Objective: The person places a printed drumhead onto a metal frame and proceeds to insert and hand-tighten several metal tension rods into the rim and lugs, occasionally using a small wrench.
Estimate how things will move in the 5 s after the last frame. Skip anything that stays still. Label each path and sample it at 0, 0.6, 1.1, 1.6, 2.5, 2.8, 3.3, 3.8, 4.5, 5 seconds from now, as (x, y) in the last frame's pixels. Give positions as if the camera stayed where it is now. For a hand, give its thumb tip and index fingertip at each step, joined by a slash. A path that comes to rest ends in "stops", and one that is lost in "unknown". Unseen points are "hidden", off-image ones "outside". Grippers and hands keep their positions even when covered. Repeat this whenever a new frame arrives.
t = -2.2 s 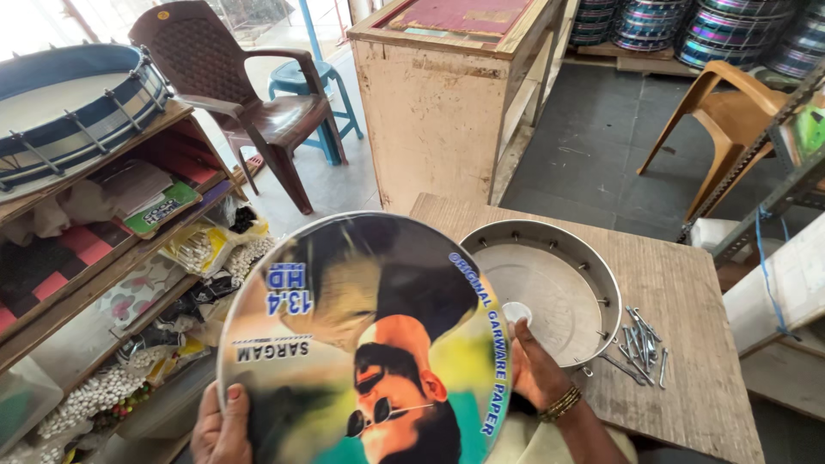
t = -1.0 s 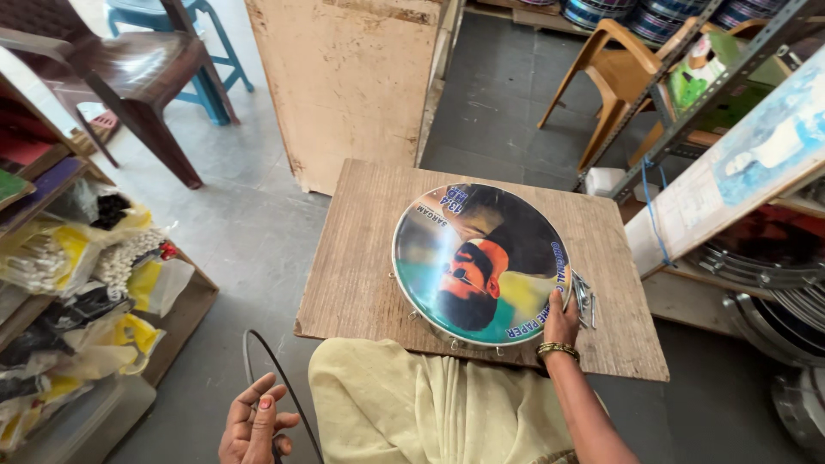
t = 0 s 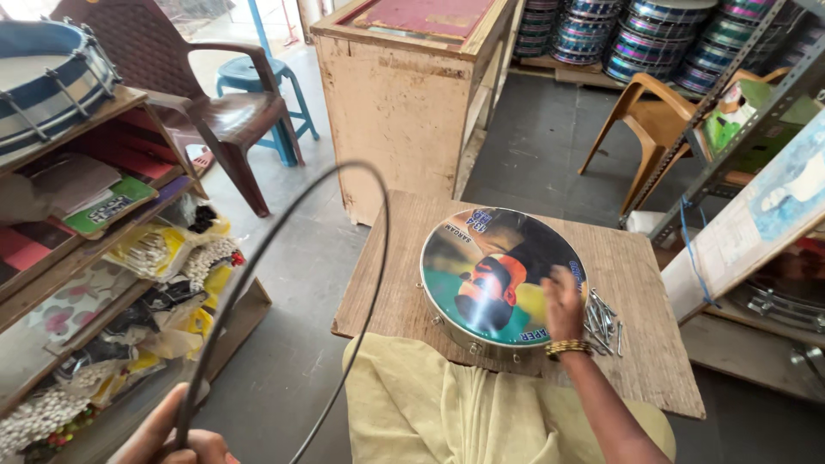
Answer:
metal drum shell with lugs: (500, 286) (500, 286) (500, 286) (501, 281) (502, 279) (498, 281) (492, 276) (489, 273) (495, 274) (497, 272)
thin black metal hoop: (284, 335) (432, 250) (505, 284) (497, 284) (499, 281) (495, 282) (489, 274) (489, 269) (495, 269) (497, 266)
left hand: (180, 447)/(181, 390) (310, 275)/(309, 243) (423, 271)/(419, 260) (424, 273)/(418, 261) (425, 275)/(416, 262) (425, 267)/(422, 262) (423, 267)/(421, 265) (435, 293)/(420, 288) (448, 303)/(429, 295) (455, 309)/(430, 298)
right hand: (545, 280)/(554, 267) (575, 276)/(557, 256) (600, 287)/(593, 283) (586, 287)/(592, 281) (593, 285)/(594, 275) (582, 284)/(592, 269) (577, 273)/(584, 260) (630, 341)/(628, 336) (607, 354)/(609, 350) (604, 372)/(606, 370)

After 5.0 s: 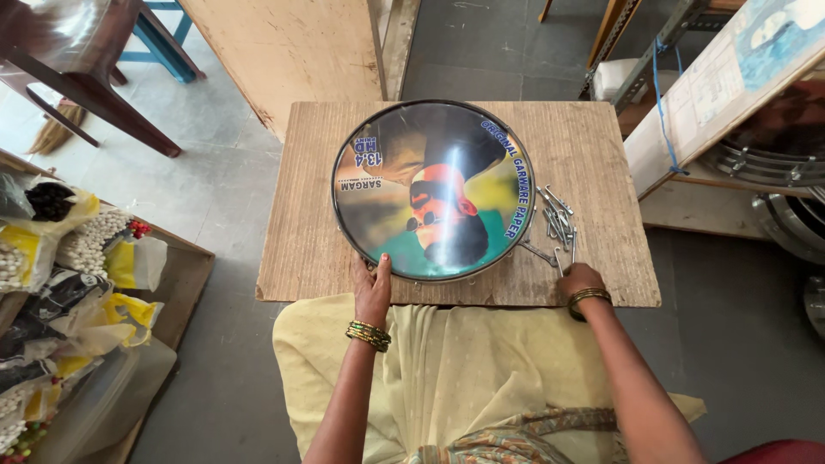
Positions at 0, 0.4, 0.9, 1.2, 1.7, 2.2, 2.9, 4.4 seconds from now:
hooked metal tension rod: (558, 263) (526, 299) (438, 316) (431, 313) (434, 308) (427, 293) (411, 291) (409, 287)
left hand: (386, 256)/(358, 247) (375, 265)/(353, 258) (425, 309)/(421, 298) (424, 305)/(422, 294) (422, 302)/(423, 291) (417, 298)/(408, 285) (405, 289)/(399, 282) (404, 286)/(400, 282)
right hand: (563, 279)/(566, 276) (526, 311)/(527, 309) (448, 337)/(452, 338) (435, 333)/(438, 333) (437, 331)/(440, 328) (442, 299)/(444, 294) (433, 291)/(437, 290) (412, 298)/(404, 292)

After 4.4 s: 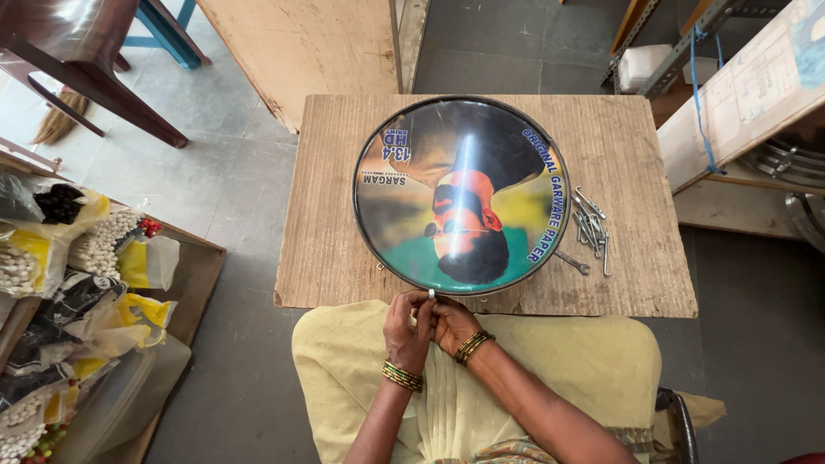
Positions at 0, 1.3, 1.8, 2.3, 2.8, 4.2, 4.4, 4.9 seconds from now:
metal drum shell with lugs: (462, 202) (468, 208) (453, 211) (459, 213) stops
left hand: (429, 300)/(424, 296) (453, 295)/(455, 286) (487, 301)/(485, 292) (491, 304)/(487, 293) stops
right hand: (432, 304)/(423, 297) (453, 301)/(450, 299) (485, 292)/(475, 290) (482, 289)/(473, 290) (483, 293)/(475, 292) (491, 299)/(478, 296) (491, 300)/(480, 298) (486, 295)/(479, 300)

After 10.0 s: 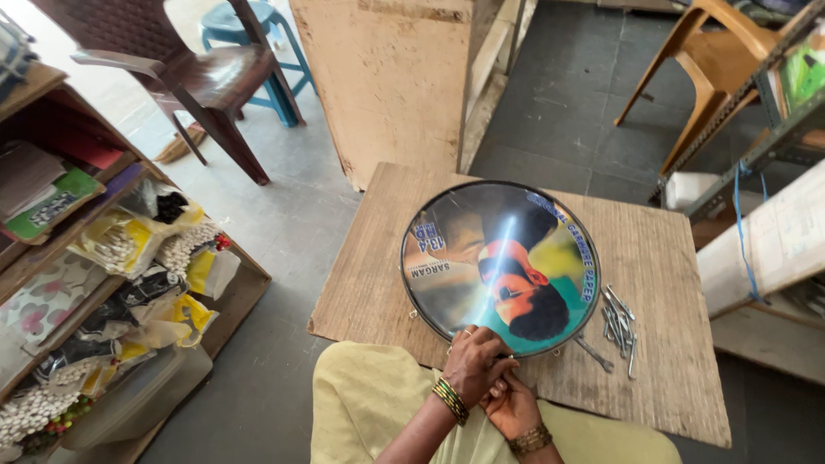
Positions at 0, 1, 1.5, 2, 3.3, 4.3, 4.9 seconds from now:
metal drum shell with lugs: (498, 277) (502, 273) (500, 262) stops
hooked metal tension rod: (508, 360) (502, 242) (500, 186) stops
hooked metal tension rod: (632, 358) (632, 358) (632, 358) (632, 358) (596, 386) (518, 369) (523, 369)
left hand: (515, 364)/(506, 356) (455, 345)/(453, 333) (491, 306)/(487, 283) (544, 346)/(548, 303) (532, 349)/(544, 314) (504, 348)/(516, 320) (502, 348)/(514, 319)
right hand: (507, 364)/(504, 367) (532, 377)/(520, 372) (561, 374)/(551, 367) (654, 361)/(656, 352) (623, 374)/(612, 365) (539, 388)/(535, 386) (543, 388)/(542, 378)

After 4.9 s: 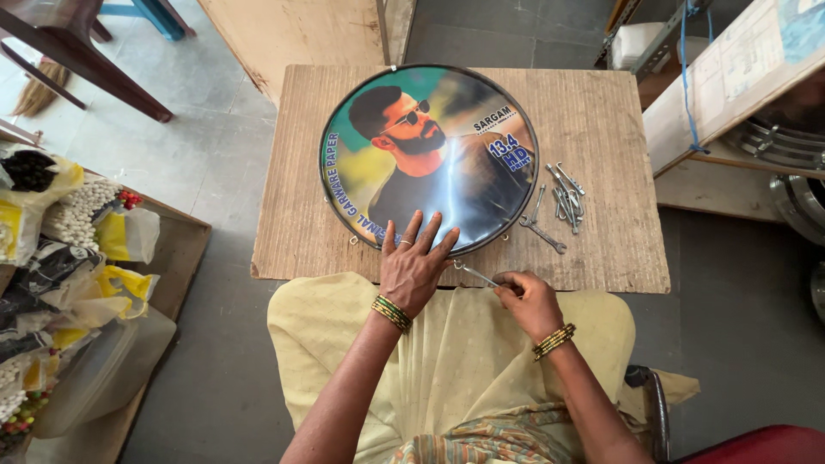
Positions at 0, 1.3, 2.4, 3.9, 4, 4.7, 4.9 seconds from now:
hooked metal tension rod: (477, 275) (478, 277) (463, 267) (466, 258) stops
left hand: (449, 262)/(456, 229) (452, 264)/(458, 231) (451, 263)/(459, 230) (452, 266)/(462, 234) (464, 266)/(466, 243) (467, 259)/(465, 247) (467, 260)/(464, 248)
right hand: (497, 290)/(495, 280) (504, 287)/(498, 281) (463, 275)/(464, 264) (468, 265)/(469, 262) (472, 263)/(472, 261) (473, 267)/(465, 262) (470, 268)/(462, 265)

